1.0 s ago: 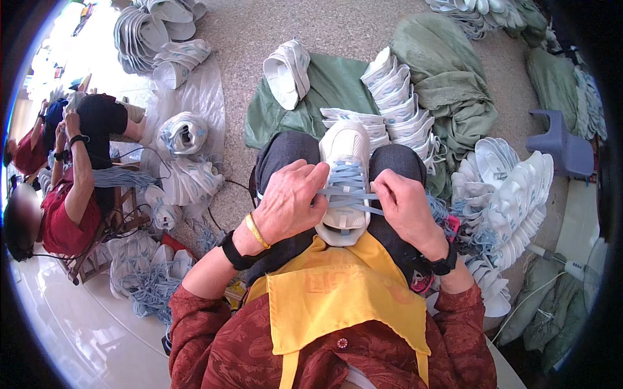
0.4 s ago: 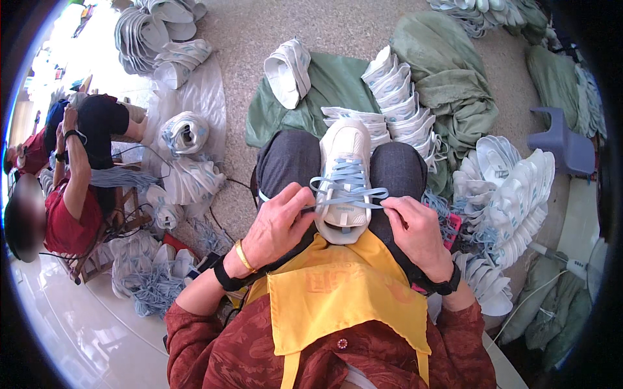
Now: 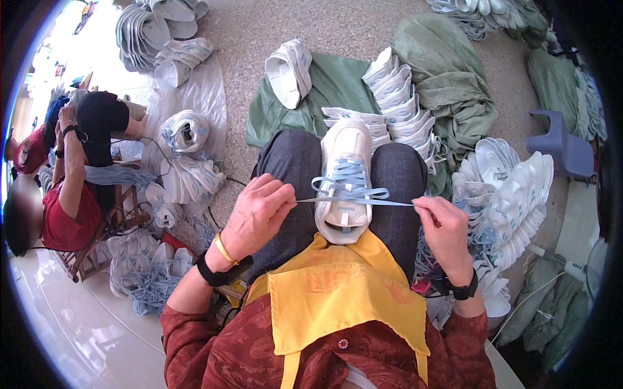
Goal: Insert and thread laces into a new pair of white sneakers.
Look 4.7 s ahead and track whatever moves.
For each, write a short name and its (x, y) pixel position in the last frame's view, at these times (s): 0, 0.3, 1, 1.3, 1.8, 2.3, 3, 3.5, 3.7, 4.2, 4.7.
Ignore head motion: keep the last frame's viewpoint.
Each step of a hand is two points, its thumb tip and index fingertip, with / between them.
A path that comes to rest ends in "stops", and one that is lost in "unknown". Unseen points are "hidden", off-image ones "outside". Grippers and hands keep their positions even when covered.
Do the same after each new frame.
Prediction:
left hand: (291, 204)/(287, 202) (266, 212)/(263, 210) (242, 215)/(236, 214) (233, 219)/(227, 217) (270, 153)/(264, 154) (306, 203)/(299, 203) (305, 199)/(299, 199) (317, 197)/(309, 196) (317, 198)/(310, 197) (319, 198)/(314, 195) (327, 208)/(320, 201)
right hand: (420, 208)/(419, 202) (442, 214)/(441, 209) (447, 219)/(445, 215) (440, 221)/(441, 222) (425, 172)/(421, 175) (386, 200)/(385, 200) (369, 201)/(371, 199) (375, 201)/(376, 199) (377, 201)/(376, 197) (378, 198)/(378, 195) (382, 203)/(389, 202)

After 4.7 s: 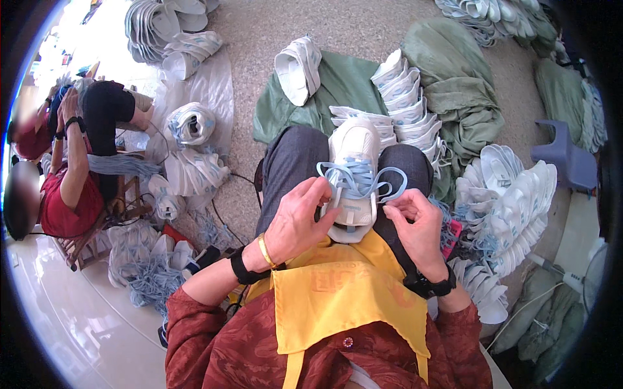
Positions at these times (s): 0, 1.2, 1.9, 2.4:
right hand: (388, 204)/(394, 203) (371, 208)/(373, 204) (338, 202)/(343, 201) (376, 237)/(381, 234)

